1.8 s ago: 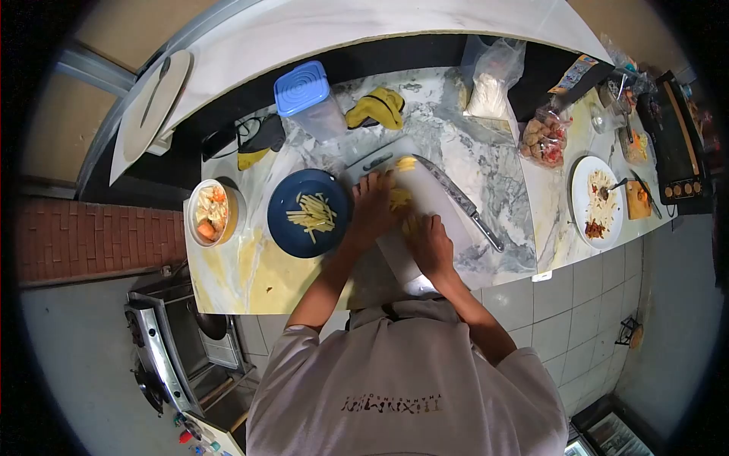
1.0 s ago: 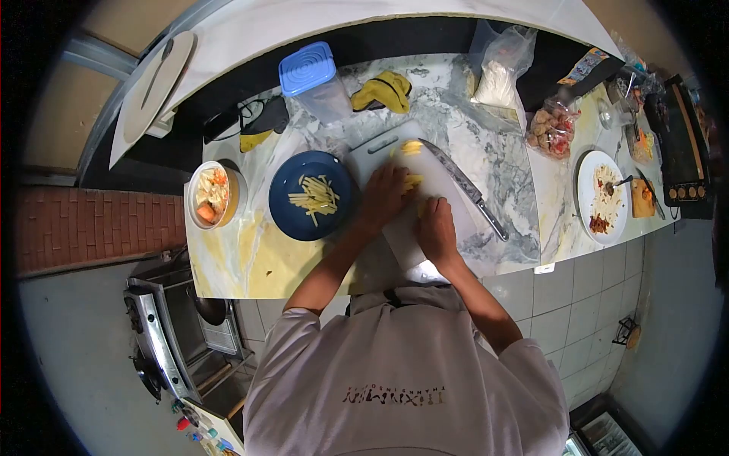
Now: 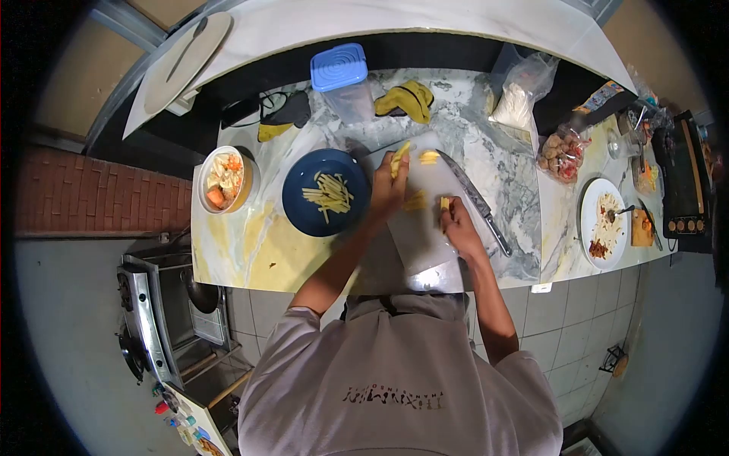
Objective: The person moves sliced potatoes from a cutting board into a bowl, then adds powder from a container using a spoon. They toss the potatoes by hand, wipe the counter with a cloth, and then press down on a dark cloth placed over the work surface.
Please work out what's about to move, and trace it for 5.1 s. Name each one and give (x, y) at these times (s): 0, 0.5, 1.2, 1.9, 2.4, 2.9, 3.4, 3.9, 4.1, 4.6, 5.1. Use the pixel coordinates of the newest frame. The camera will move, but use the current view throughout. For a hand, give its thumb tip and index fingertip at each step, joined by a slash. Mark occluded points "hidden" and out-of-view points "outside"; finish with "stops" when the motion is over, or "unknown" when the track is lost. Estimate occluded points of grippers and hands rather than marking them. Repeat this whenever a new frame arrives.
large bunch of potato strips: (399, 158) (311, 175) (310, 188) hidden hidden hidden hidden hidden hidden hidden hidden
small bunch of potato strips: (445, 204) (353, 185) hidden hidden hidden hidden hidden hidden hidden hidden hidden
few potato strips: (415, 202) (415, 202) (415, 202) (421, 204) (422, 203) (423, 206) (373, 204) hidden hidden hidden hidden
left hand: (407, 156)/(404, 159) (317, 173)/(315, 174) (315, 187)/(310, 172) (388, 214)/(399, 196) (392, 213)/(400, 196) (396, 219)/(403, 201) (334, 186)/(340, 180) (303, 188)/(299, 177) (315, 191)/(310, 178) (325, 182)/(322, 177) (325, 199)/(323, 191)
right hand: (442, 206)/(440, 200) (348, 184)/(348, 180) (407, 200)/(396, 179) (426, 209)/(420, 195) (432, 205)/(423, 191) (435, 200)/(426, 188) (391, 186)/(390, 179) (368, 178)/(354, 168) (440, 192)/(438, 181) (444, 212)/(448, 208) (402, 195)/(407, 182)

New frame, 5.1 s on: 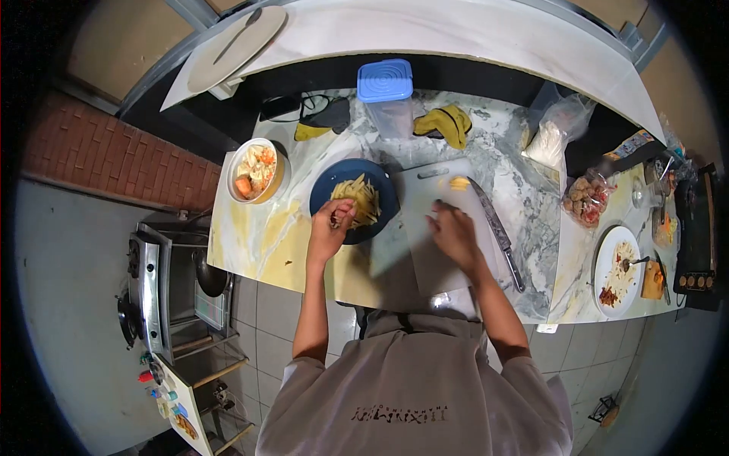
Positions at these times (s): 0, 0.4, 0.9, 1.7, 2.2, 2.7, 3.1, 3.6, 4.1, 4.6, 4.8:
small bunch of short potato strips: (459, 182) (459, 182) (459, 182) hidden hidden (442, 191) hidden hidden hidden hidden hidden
left hand: (353, 208)/(352, 200) (432, 205)/(434, 195) (362, 185)/(361, 177) (440, 180)/(447, 169) (423, 179)/(428, 174) (334, 192)/(333, 188) (340, 193)/(339, 189) (415, 216)/(419, 202) (430, 215)/(437, 206) (373, 190)/(376, 180) (337, 186)/(336, 175)
right hand: (429, 216)/(435, 204) (450, 234)/(453, 229) (390, 198)/(391, 185) (456, 189)/(454, 176) (455, 203)/(454, 184) (440, 196)/(440, 189) (412, 188)/(403, 173) (453, 203)/(453, 189) (463, 211)/(461, 199) (460, 208)/(458, 204) (445, 193)/(445, 190)

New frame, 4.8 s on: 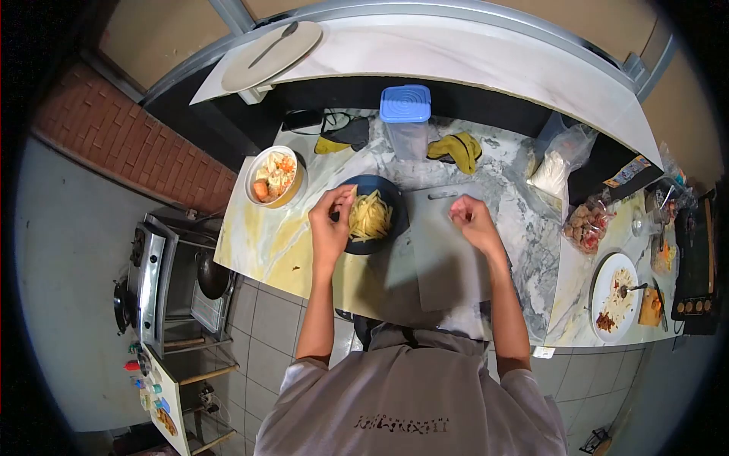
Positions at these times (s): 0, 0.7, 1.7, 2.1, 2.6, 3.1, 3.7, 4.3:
left hand: (354, 196)/(355, 185) (365, 226)/(363, 218) (359, 223)/(358, 208) (371, 232)/(378, 208) (374, 233)/(388, 212) (372, 237)/(389, 216) (356, 219)/(367, 215) (355, 229)/(366, 213)
right hand: (453, 213)/(453, 210) (387, 227)/(383, 213) (383, 212)/(380, 200) (396, 214)/(397, 203) (400, 231)/(403, 223) (399, 236)/(412, 232) (390, 241)/(406, 241) (379, 249)/(386, 243)

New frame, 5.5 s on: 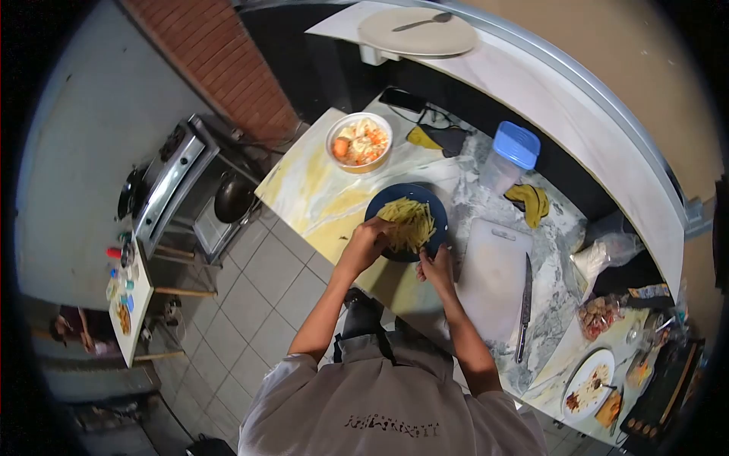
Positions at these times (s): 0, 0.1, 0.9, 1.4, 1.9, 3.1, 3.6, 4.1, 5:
small teal jar of white powder: hidden hidden hidden hidden (127, 284) (127, 284) (127, 284) (128, 283) (136, 258)
left hand: (388, 240)/(395, 225) (382, 238)/(386, 225) (291, 305)/(288, 279) (249, 309)/(246, 289) (210, 286)/(207, 272) (131, 280)/(136, 283) (138, 273)/(142, 276) (138, 288)/(142, 287) (127, 272)/(127, 268)
right hand: (421, 245)/(428, 248) (419, 243)/(423, 250) (319, 302)/(310, 279) (285, 299)/(278, 289) (239, 276)/(240, 273) (143, 274)/(145, 276) (135, 265)/(137, 266) (129, 284)/(125, 279) (137, 264)/(133, 250)

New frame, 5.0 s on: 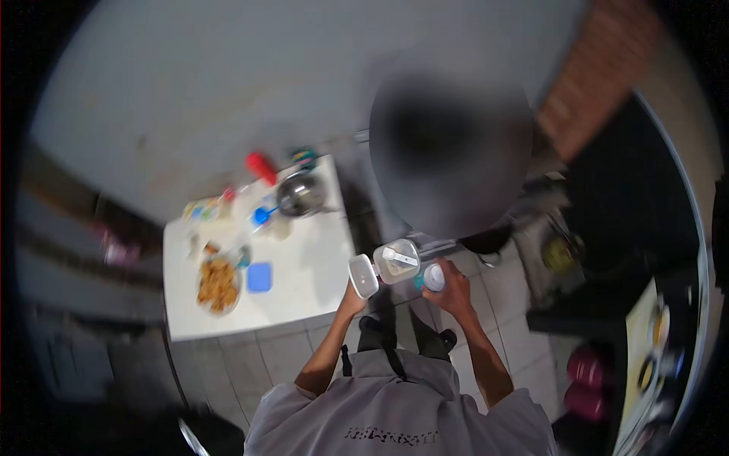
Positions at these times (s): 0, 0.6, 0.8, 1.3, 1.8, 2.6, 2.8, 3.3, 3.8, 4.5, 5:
clear container with white flip lid: (394, 262) (607, 337) (622, 338) (644, 334) (655, 338) (652, 348) (650, 343) (646, 320) stops
small teal jar of white powder: (432, 277) (616, 374) (629, 371) (641, 352) hidden hidden hidden (647, 346) stops
small white plastic spoon: (399, 256) (399, 256) (399, 256) (399, 256) (544, 309) (652, 344) (664, 347) (654, 351) (652, 347) (650, 347) (656, 356)
left hand: (375, 281)/(375, 270) (597, 323)/(598, 323) (615, 326)/(616, 327) (640, 322)/(637, 322) (649, 333)/(648, 334) (647, 346)/(646, 346) (643, 343)/(642, 341) (643, 319)/(636, 322) (646, 321)/(638, 323) (645, 351)/(650, 337) (644, 355)/(650, 338)
right hand: (426, 287)/(436, 258) (613, 372)/(631, 370) (627, 369)/(641, 370) (639, 351)/(649, 352) (659, 345)/(662, 342) (654, 350)/(656, 346) (664, 351)/(666, 349) (656, 352)/(656, 350) (653, 345)/(653, 343) (652, 346)/(651, 346) (659, 358)/(657, 358)

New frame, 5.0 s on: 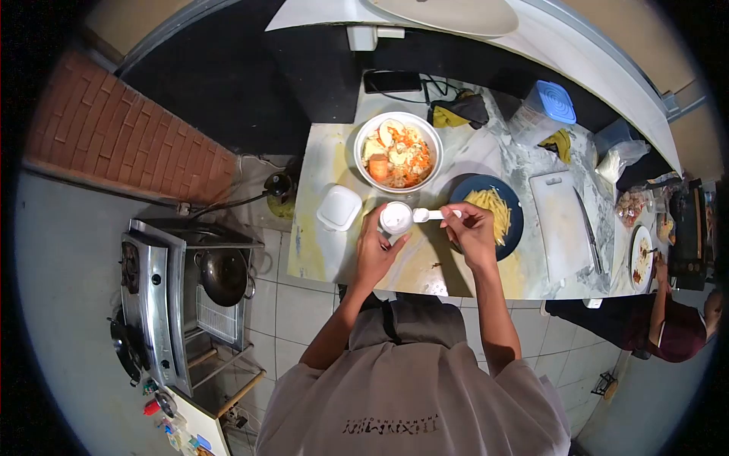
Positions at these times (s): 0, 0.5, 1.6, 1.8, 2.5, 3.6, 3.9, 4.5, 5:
clear container with white flip lid: (339, 207) (339, 207) (339, 207) (339, 207) (339, 207) (314, 247) (303, 283) (220, 374) (209, 427)
small white plastic spoon: (433, 214) (505, 208) (505, 213) (515, 212) (430, 220) (355, 213) (311, 247) hidden hidden
left hand: (407, 236)/(386, 203) (412, 232)/(389, 200) (405, 224)/(377, 196) (407, 226)/(379, 199) (409, 235)/(381, 206) (312, 261)/(318, 261) (295, 297)/(299, 292) (231, 387)/(229, 376) (217, 435)/(224, 427)
right hand: (445, 207)/(443, 209) (515, 207)/(512, 208) (523, 214)/(519, 212) (528, 212)/(524, 211) (453, 223)/(450, 217) (367, 207)/(359, 211) (311, 248)/(306, 251) (207, 359)/(205, 354) (209, 354)/(199, 349)

